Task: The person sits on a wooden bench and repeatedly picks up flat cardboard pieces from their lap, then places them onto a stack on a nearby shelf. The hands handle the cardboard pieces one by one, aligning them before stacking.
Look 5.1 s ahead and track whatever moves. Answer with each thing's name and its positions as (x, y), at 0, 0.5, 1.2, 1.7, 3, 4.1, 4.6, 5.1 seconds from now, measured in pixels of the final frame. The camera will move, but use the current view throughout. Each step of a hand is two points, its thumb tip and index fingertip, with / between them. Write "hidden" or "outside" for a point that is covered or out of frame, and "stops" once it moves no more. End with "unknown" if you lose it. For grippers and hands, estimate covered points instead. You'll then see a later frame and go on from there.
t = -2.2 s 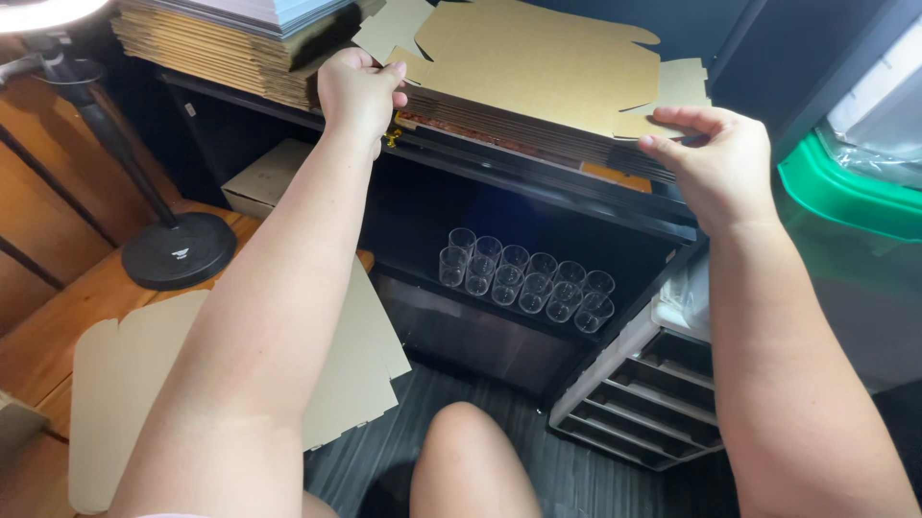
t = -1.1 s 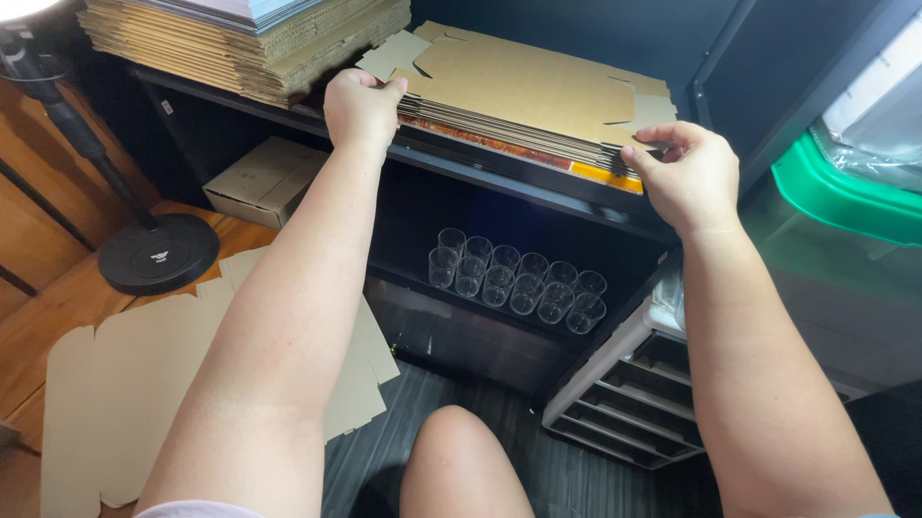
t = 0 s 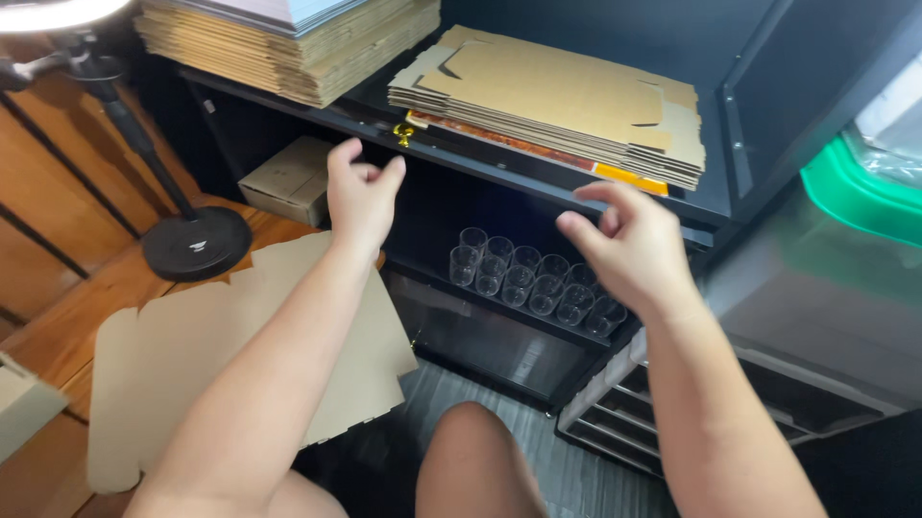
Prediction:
flat die-cut cardboard box blank: (216, 345) (216, 345) (149, 385) (131, 385) (136, 381) (135, 382) (135, 382) (119, 389)
left hand: (400, 160)/(356, 147) (206, 393)/(185, 382) (169, 443)/(137, 434) (169, 442)/(137, 431) (170, 442)/(140, 432) (171, 442)/(141, 432) (173, 442)/(143, 432) (184, 439)/(177, 422)
right hand: (566, 223)/(578, 198) (430, 335)/(434, 323) (400, 356)/(409, 351) (405, 357)/(413, 354) (409, 357)/(416, 349) (409, 358)/(416, 349) (411, 358)/(417, 349) (433, 340)/(435, 334)

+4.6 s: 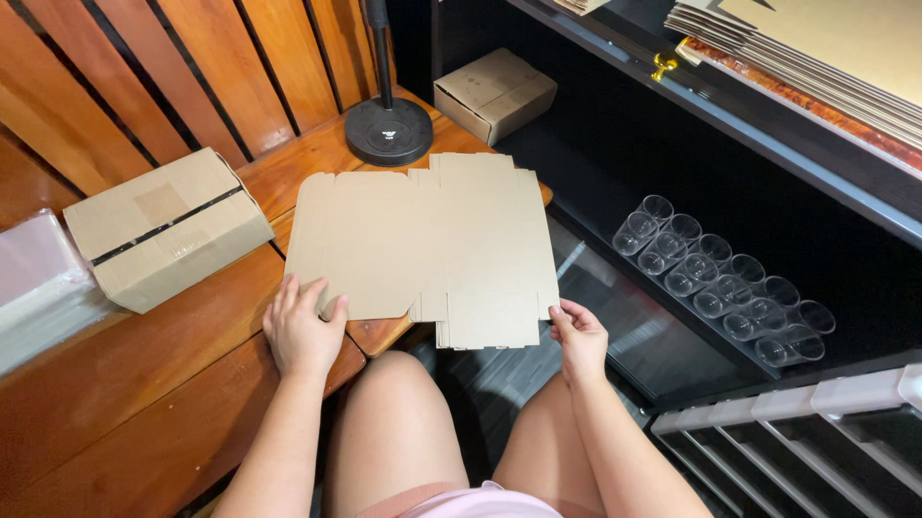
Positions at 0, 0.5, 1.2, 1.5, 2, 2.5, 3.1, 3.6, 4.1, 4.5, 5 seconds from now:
flat die-cut cardboard box blank: (426, 248) (440, 250) (424, 243) (407, 252) (408, 252) (425, 246) (460, 255) (471, 225) (457, 190) (463, 195) (474, 183)
left hand: (344, 302)/(324, 285) (355, 303)/(350, 286) (354, 302)/(349, 288) (339, 292)/(338, 277) (363, 308)/(354, 289) (322, 284)/(324, 275) (391, 216)/(388, 219) (410, 203)/(394, 201) (419, 214)/(405, 219) (426, 224)/(414, 225) (370, 216)/(348, 207)
right hand: (553, 306)/(560, 300) (584, 298)/(587, 293) (457, 294)/(454, 276) (462, 295)/(479, 278) (448, 293)/(454, 273) (474, 294)/(478, 270) (531, 306)/(529, 275) (645, 275)/(556, 268) (537, 276)/(578, 267) (521, 272)/(553, 242) (552, 272)/(578, 227)

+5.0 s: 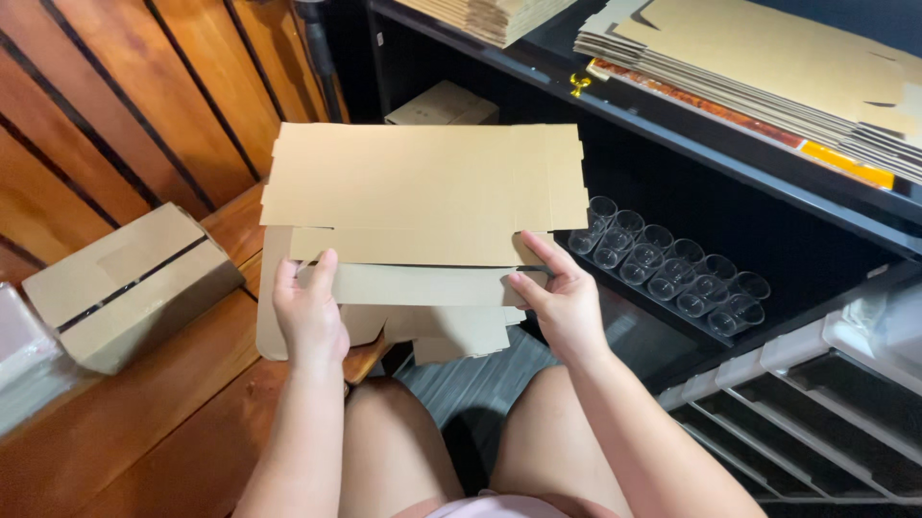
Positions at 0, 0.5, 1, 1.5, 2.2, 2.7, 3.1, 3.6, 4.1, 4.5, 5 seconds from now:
flat die-cut cardboard box blank: (426, 204) (573, 103) (746, 20) (781, 8) (744, 42) (741, 46) (739, 45) (732, 50) stops
flat die-cut cardboard box blank: (403, 322) (403, 322) (403, 322) (403, 322) (403, 322) (403, 322) (403, 322) (403, 322) (403, 322) (403, 322) (387, 276)
left hand: (332, 246)/(310, 241) (455, 174)/(430, 139) (618, 38)/(614, 21) (658, 7)/outside (634, 39)/(627, 1) (639, 44)/(644, 41) (636, 48)/(643, 47) (639, 35)/(635, 9) (486, 239)/(487, 222) (313, 329)/(308, 320) (302, 345)/(289, 333)
right hand: (509, 277)/(526, 232) (708, 211)/(747, 144) (897, 128)/outside (905, 90)/outside (864, 102)/(918, 55) (873, 113)/(908, 69) (866, 120)/(905, 74) (910, 78)/outside (647, 210)/(654, 192) (531, 303)/(536, 295) (515, 311)/(517, 311)

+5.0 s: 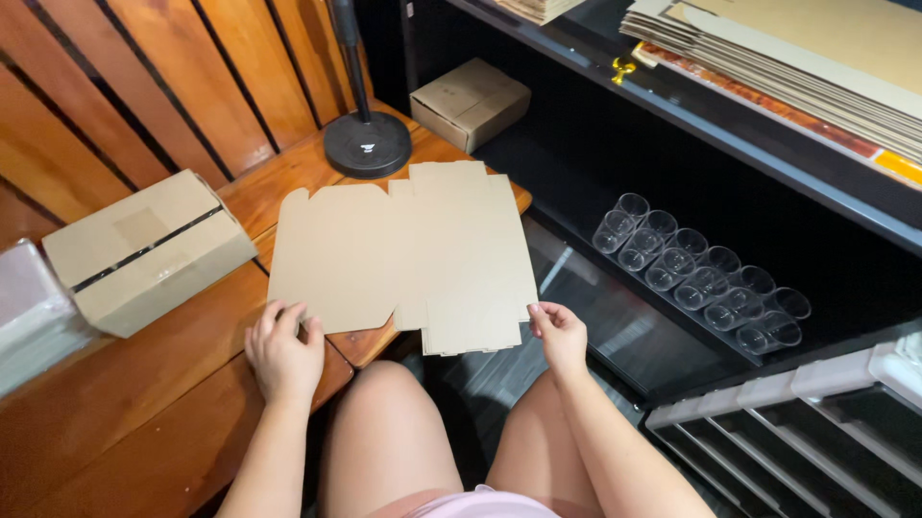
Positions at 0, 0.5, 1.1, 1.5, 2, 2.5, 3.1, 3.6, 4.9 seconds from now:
flat die-cut cardboard box blank: (403, 259) (394, 257) (395, 254) (393, 254) (391, 256) (395, 260) (400, 264) (397, 262) (383, 268)
left hand: (314, 321)/(303, 308) (317, 322)/(303, 309) (319, 322)/(303, 308) (320, 322)/(303, 308) (326, 321)/(299, 304) (331, 318)/(287, 301) (317, 305)/(287, 307) (310, 295)/(291, 304) (308, 340)/(275, 330)
right hand: (533, 305)/(535, 305) (529, 302)/(535, 314) (530, 301)/(535, 310) (529, 303)/(539, 302) (539, 301)/(543, 303) (556, 303)/(555, 306) (533, 311)/(550, 295) (532, 312)/(546, 295) (542, 311)/(551, 300)

